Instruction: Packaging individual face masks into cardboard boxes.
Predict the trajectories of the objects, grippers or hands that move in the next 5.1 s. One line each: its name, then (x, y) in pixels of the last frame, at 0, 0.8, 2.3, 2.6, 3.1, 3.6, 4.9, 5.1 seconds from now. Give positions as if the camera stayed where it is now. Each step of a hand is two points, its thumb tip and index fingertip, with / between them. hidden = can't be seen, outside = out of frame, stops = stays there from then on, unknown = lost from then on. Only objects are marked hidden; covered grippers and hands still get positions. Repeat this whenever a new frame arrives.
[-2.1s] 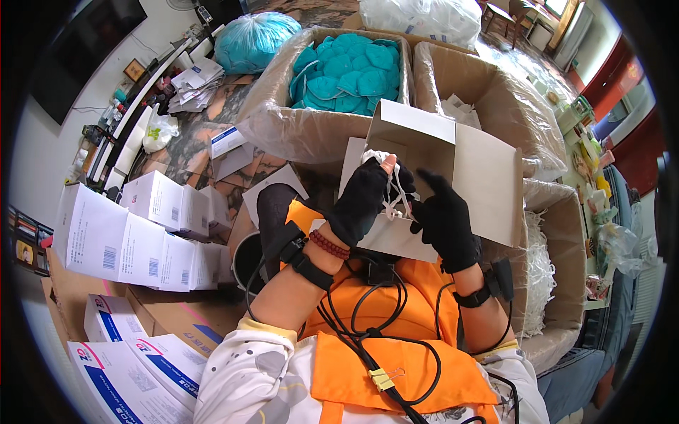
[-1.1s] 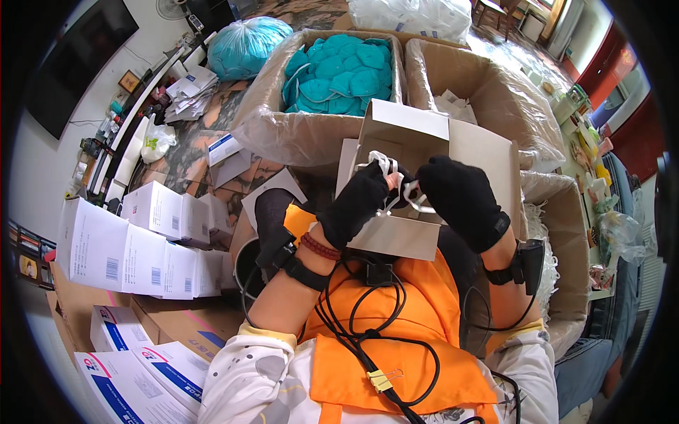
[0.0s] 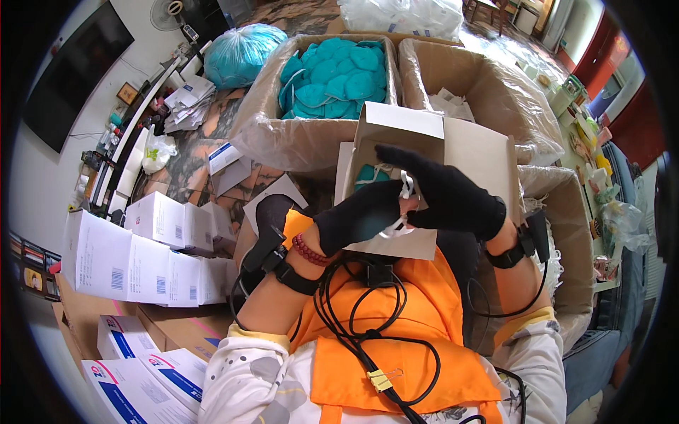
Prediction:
bunch of white elastic straps: (403, 204) (403, 207) (404, 228) (407, 226) (406, 227) (409, 230) (410, 231) (412, 237)
left hand: (417, 201)/(414, 202) (408, 201)/(415, 205) (406, 197)/(416, 221) (400, 220)/(411, 221) (399, 202)/(414, 210) (410, 193)/(421, 222) (412, 217)/(412, 228) (418, 226)/(412, 240)
right hand: (408, 213)/(390, 147) (408, 221)/(400, 181) (420, 226)/(420, 221) (422, 212)/(423, 211) (423, 205)/(419, 205) (423, 210)/(418, 206) (416, 232)/(421, 221) (422, 237)/(421, 234)

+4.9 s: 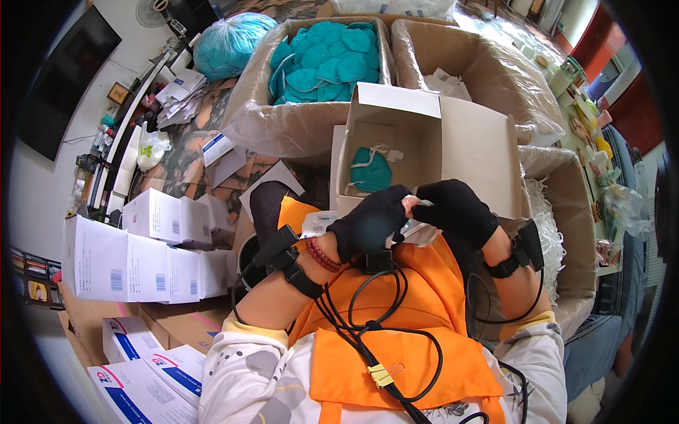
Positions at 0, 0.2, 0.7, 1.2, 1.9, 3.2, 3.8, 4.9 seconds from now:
bunch of white elastic straps: (410, 215) (412, 221) (405, 342) (416, 349) (454, 288) (426, 218) (434, 202) (424, 222)
left hand: (412, 200)/(411, 212) (417, 210)/(412, 224) (399, 346)/(418, 339) (385, 351)/(375, 345) (355, 296)/(351, 305) (411, 214)/(425, 228) (409, 205)/(411, 241) (414, 206)/(428, 227)
right hand: (416, 215)/(421, 204) (422, 221)/(421, 218) (460, 362)/(444, 346) (476, 362)/(458, 348) (528, 250)/(512, 255) (459, 174)/(418, 180) (474, 165)/(436, 172) (446, 195)/(412, 197)

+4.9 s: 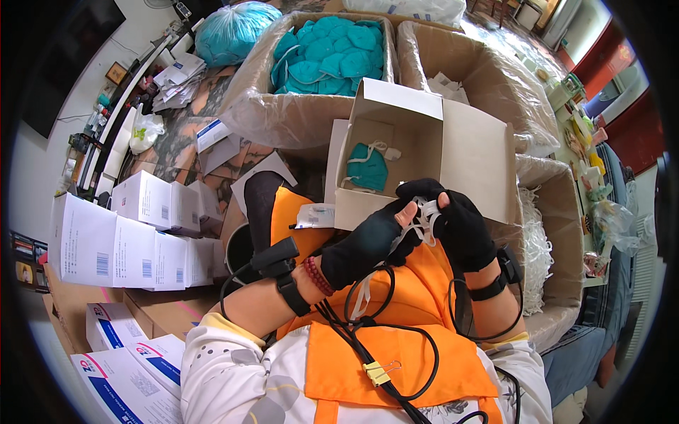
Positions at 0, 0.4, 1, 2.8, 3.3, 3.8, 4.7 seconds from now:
bunch of white elastic straps: (422, 219) (421, 222) (439, 226) (553, 211) (579, 224) hidden hidden
teal folded face mask: (367, 166) (367, 166) (367, 166) (367, 166) (367, 166) (367, 166) (362, 195)
left hand: (413, 202)/(425, 225) (421, 214)/(432, 221) (427, 237)/(429, 244) (247, 216)/(254, 213) (245, 237)/(247, 233) (268, 177)/(264, 173) (363, 175)/(369, 162)
right hand: (446, 194)/(412, 194) (433, 202)/(424, 197) (476, 171)/(467, 181) (588, 206)/(588, 193) (606, 219)/(610, 207) (556, 250)/(560, 233) (538, 244)/(545, 226)

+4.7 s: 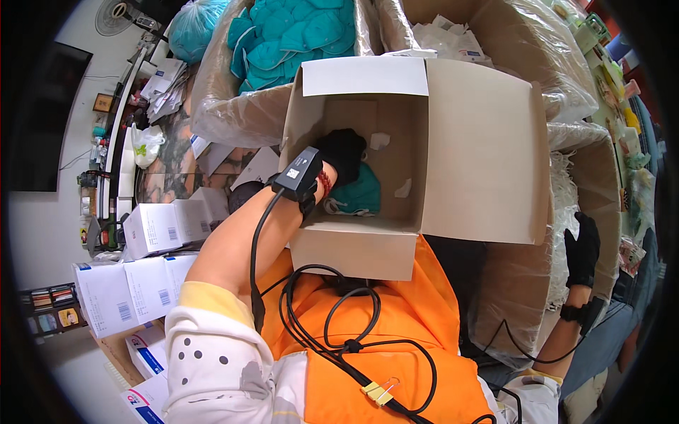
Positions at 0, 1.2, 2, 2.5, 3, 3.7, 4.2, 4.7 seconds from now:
teal folded face mask: (355, 189) (391, 141) (409, 122) (379, 210) (380, 210) (293, 186) (364, 192) (353, 301)
white elastic mask ear straps: (334, 206) (366, 188) (400, 210) (371, 264) (347, 304) (321, 280) (330, 298) (222, 201)
left hand: (351, 167)/(358, 149) (369, 139)/(376, 127) (317, 202)/(305, 147) (332, 265)/(374, 272) (332, 237)/(344, 263) (294, 227)/(314, 192) (342, 264)/(361, 271) (176, 190)/(184, 186)
right hand: (571, 233)/(580, 213) (508, 214)/(535, 181) (446, 145)/(446, 121) (393, 251)/(400, 198) (348, 272)/(363, 249) (366, 257)/(380, 193) (355, 232)/(370, 217) (320, 324)/(305, 312)

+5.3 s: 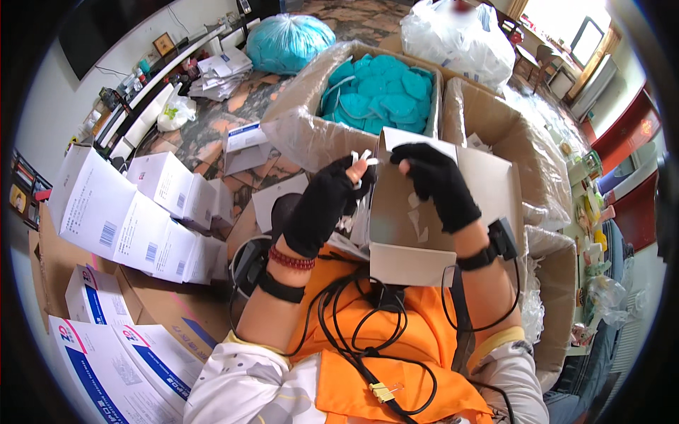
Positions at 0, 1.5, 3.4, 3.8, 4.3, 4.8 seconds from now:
open white cardboard mask box: (421, 206) (421, 206) (421, 206) (421, 206) (421, 206) (453, 203)
white elastic mask ear straps: (356, 178) (396, 189) (464, 283) hidden hidden hidden
left hand: (365, 161)/(372, 179) (343, 140)/(354, 145) (324, 283)/(311, 295) (257, 275)/(257, 273) (300, 218)/(302, 206) (404, 212)/(412, 202)
right hand: (405, 163)/(401, 152) (438, 188)/(434, 185) (613, 289)/(615, 288) (599, 298)/(599, 293) (539, 315)/(542, 312) (519, 288)/(524, 278)

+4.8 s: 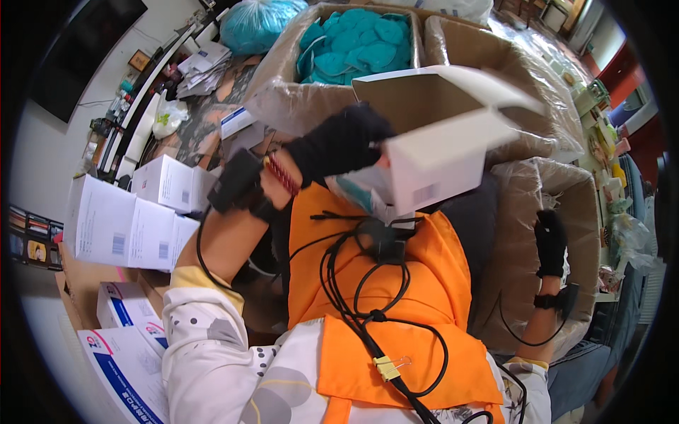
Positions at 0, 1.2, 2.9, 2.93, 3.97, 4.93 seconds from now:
open white cardboard mask box: (437, 138) (400, 85) (407, 137) (408, 138) (307, 25) (216, 125)
teal mask in plastic wrapper: (363, 195) (417, 203) (431, 227) stops
left hand: (382, 157)/(389, 144) (390, 8)/(384, 3) (402, 182)/(411, 161) (409, 189)/(416, 169) (218, 96)/(237, 59) (324, 154)/(323, 144)
right hand: (536, 225)/(540, 214) (458, 195)/(461, 181) (443, 172)/(452, 163) (442, 173)/(451, 163) (388, 124)/(378, 103) (411, 132)/(409, 135)

